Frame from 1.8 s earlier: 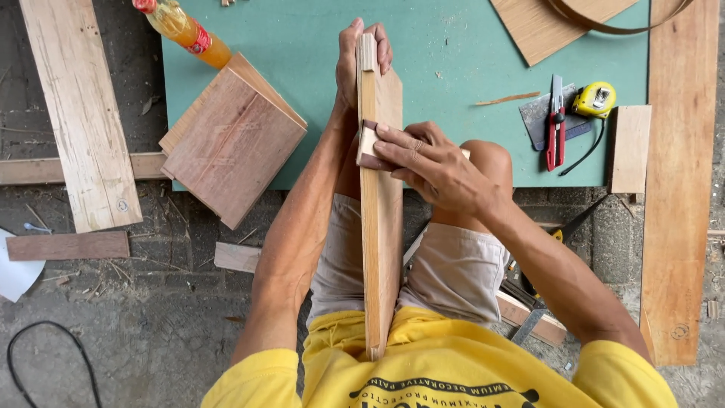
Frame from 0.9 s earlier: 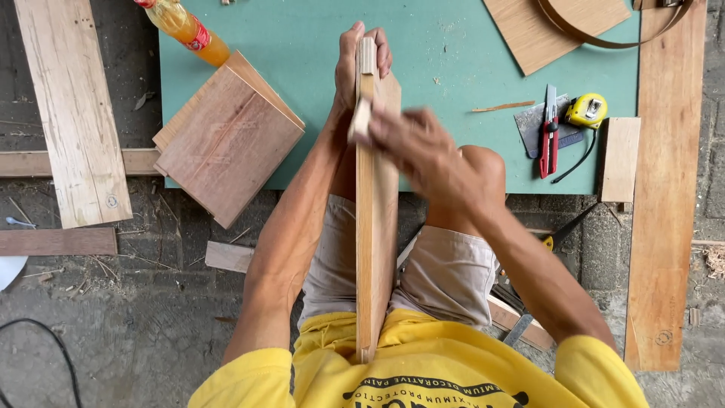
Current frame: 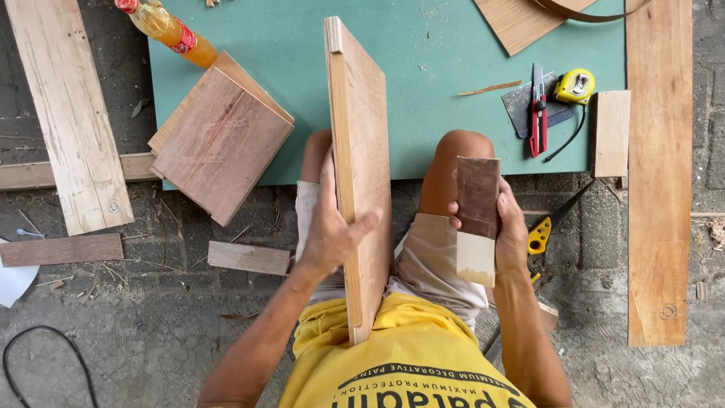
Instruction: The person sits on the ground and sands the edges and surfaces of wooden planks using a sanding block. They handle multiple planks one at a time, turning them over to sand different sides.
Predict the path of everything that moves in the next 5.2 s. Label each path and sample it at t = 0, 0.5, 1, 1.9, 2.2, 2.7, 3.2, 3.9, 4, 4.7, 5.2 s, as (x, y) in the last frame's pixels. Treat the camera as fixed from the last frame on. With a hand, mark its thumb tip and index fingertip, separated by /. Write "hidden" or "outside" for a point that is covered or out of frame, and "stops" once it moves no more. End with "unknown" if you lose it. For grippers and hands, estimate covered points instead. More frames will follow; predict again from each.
large edge-banded plywood panel: (360, 176) (375, 105) (360, 115) (355, 115) (354, 122) (358, 112) (356, 101) (358, 97) (359, 108) (361, 95) (362, 104)
sanding block with maroon sandpaper: (477, 218) (452, 207) (388, 167) (361, 125) (360, 106) (350, 157) (351, 146) (347, 174) (360, 120) (365, 120) (369, 147)
left hand: (385, 213)/(337, 149) (378, 106)/(354, 52) (389, 245)/(351, 165) (352, 216)/(331, 176) (351, 218)/(326, 169) (347, 208)/(329, 159) (343, 203)/(323, 151) (347, 204)/(335, 176) (346, 200)/(318, 155) (348, 200)/(321, 149) (349, 202)/(326, 154)
right hand: (502, 200)/(482, 172) (475, 185)/(456, 156) (379, 187)/(368, 164) (349, 135)/(334, 120) (351, 117)/(340, 96) (341, 173)/(314, 165) (355, 153)/(322, 145) (336, 187)/(318, 181) (353, 125)/(326, 121) (357, 121)/(335, 113) (359, 148)/(333, 152)

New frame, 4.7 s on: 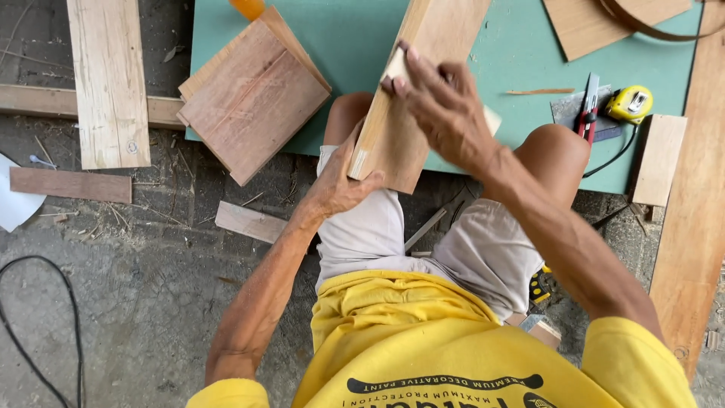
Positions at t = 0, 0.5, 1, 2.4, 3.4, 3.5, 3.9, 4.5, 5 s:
large edge-banded plywood panel: (425, 62) (423, 72) (422, 69) (416, 91) (423, 93) (429, 85) (432, 85) (440, 66) (419, 94)
sanding block with maroon sandpaper: (425, 88) (424, 118) (404, 145) (443, 60) (453, 53) outside outside (403, 156) (442, 90)
left hand: (387, 172)/(369, 114) (387, 174)/(372, 121) (390, 168)/(381, 114) (381, 190)/(372, 132) (381, 202)/(381, 151) (384, 205)/(382, 150) (383, 205)/(382, 154) (401, 212)/(383, 182) (379, 197)/(370, 140)
right hand: (414, 90)/(398, 73) (411, 118)/(386, 116) (394, 162)/(377, 150) (432, 78)/(409, 63) (446, 67)/(423, 57) outside outside (389, 173)/(365, 159) (435, 107)/(416, 84)

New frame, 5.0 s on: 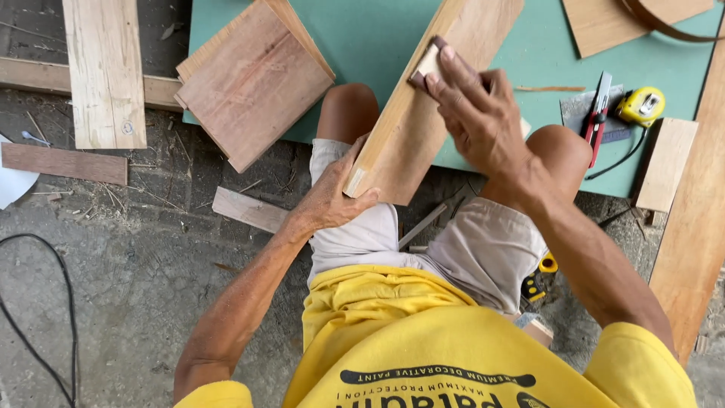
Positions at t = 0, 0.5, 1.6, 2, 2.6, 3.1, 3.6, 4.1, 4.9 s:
large edge-banded plywood panel: (428, 88) (433, 79) (444, 87) (448, 77) (446, 86) (454, 88) (452, 105) (467, 99) (427, 97)
sanding block with maroon sandpaper: (453, 85) (405, 146) (417, 162) (417, 160) (423, 171) (413, 164) (493, 26) outside (486, 131)
left hand: (382, 194)/(375, 133) (391, 192)/(379, 130) (400, 193)/(397, 132) (400, 197)/(401, 131) (401, 197)/(402, 134) (397, 196)/(395, 160) (392, 212)/(396, 151) (392, 218)/(399, 162) (366, 224)/(363, 172)
right hand: (445, 104)/(427, 78) (398, 166)/(371, 155) (407, 189)/(394, 175) (409, 188)/(393, 171) (414, 198)/(399, 180) (410, 160)/(412, 148) (488, 64)/(456, 41) outside (482, 135)/(495, 100)

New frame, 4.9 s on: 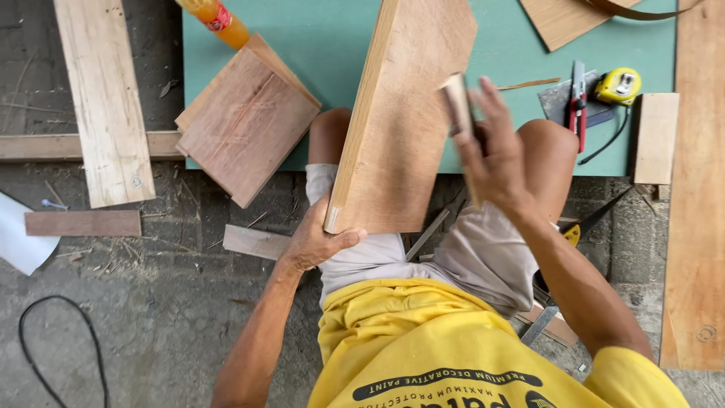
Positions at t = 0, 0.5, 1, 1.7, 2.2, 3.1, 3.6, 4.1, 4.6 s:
large edge-banded plywood panel: (402, 108) (391, 119) (384, 106) (379, 113) (370, 107) (376, 109) (388, 118) (392, 125) (396, 112)
sanding block with maroon sandpaper: (462, 130) (426, 172) (427, 132) (430, 135) (435, 134) (434, 136) (425, 152) (416, 165) (399, 182)
left hand: (364, 237)/(354, 187) (340, 213)/(340, 197) (356, 171)/(365, 132) (350, 53)/(341, 22) (342, 192)/(351, 150) (338, 87)/(339, 55) (345, 197)/(328, 147) (343, 208)/(330, 160) (362, 192)/(359, 162)
right hand: (459, 135)/(465, 100) (436, 153)/(430, 134) (444, 113)/(427, 105) (443, 115)/(422, 104) (454, 109)/(421, 102) (449, 115)/(426, 102) (439, 130)/(408, 127) (430, 144)/(401, 141) (416, 162)/(382, 159)

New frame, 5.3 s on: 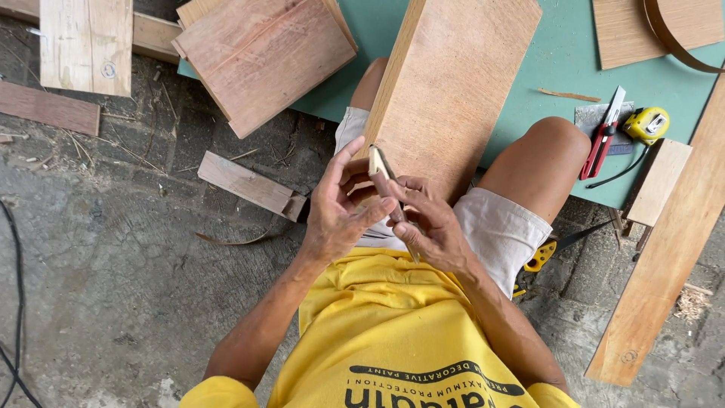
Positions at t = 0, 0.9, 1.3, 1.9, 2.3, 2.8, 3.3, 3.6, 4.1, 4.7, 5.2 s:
large edge-banded plywood panel: (447, 91) (453, 87) (511, 72) (475, 88) (483, 80) (512, 84) (514, 89) (510, 80) (505, 81) (502, 72) (509, 75)
sanding block with maroon sandpaper: (391, 198) (446, 107) (484, 56) (549, 15) (527, 5) (506, 56) outside outside outside (529, 19) outside
left hand: (396, 208)/(362, 140) (389, 183)/(376, 143) (445, 162)/(441, 114) (420, 150)/(426, 130) (422, 171)/(418, 157) (419, 189)/(421, 162) (415, 196)/(418, 168) (413, 191)/(414, 167) (418, 185)/(412, 176) (409, 189)/(409, 166) (413, 189)/(408, 174)
right hand: (393, 227)/(390, 182) (444, 141)/(456, 104) (482, 95)/(493, 66) (527, 50)/(533, 21) (507, 76)/(509, 41) (533, 71)/(527, 49) outside (598, 9)/outside (540, 63)/(531, 48) (535, 67)/(527, 57) (559, 25)/(581, 2)

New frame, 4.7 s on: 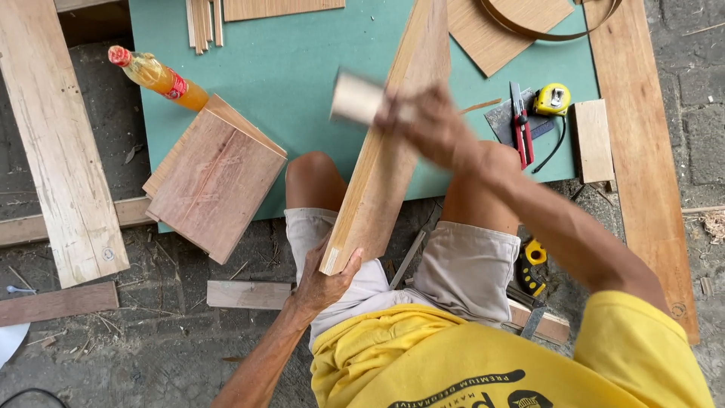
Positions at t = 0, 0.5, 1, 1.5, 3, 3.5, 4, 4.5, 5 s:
large edge-banded plywood panel: (389, 136) (391, 138) (397, 136) (399, 129) (415, 136) (440, 150) (445, 132) (367, 143) outside
sanding block with maroon sandpaper: (372, 104) (387, 64) (391, 69) (372, 104) (407, 120) (530, 8) (400, 221) (521, 208) (518, 203)
left hand: (364, 255)/(354, 236) (363, 255)/(353, 244) (364, 255)/(359, 235) (362, 252)/(356, 228) (372, 256)/(365, 215) (394, 257)/(399, 228) (395, 262)/(391, 233) (331, 206)/(314, 187) (358, 63)/(357, 62)
right hand: (395, 132)/(388, 126) (399, 96)/(399, 80) (415, 109)/(403, 100) (404, 134)/(388, 125) (435, 157)/(433, 143) (538, 38)/(532, 11) (444, 253)/(426, 250) (541, 215)/(530, 187) (540, 211)/(524, 193)

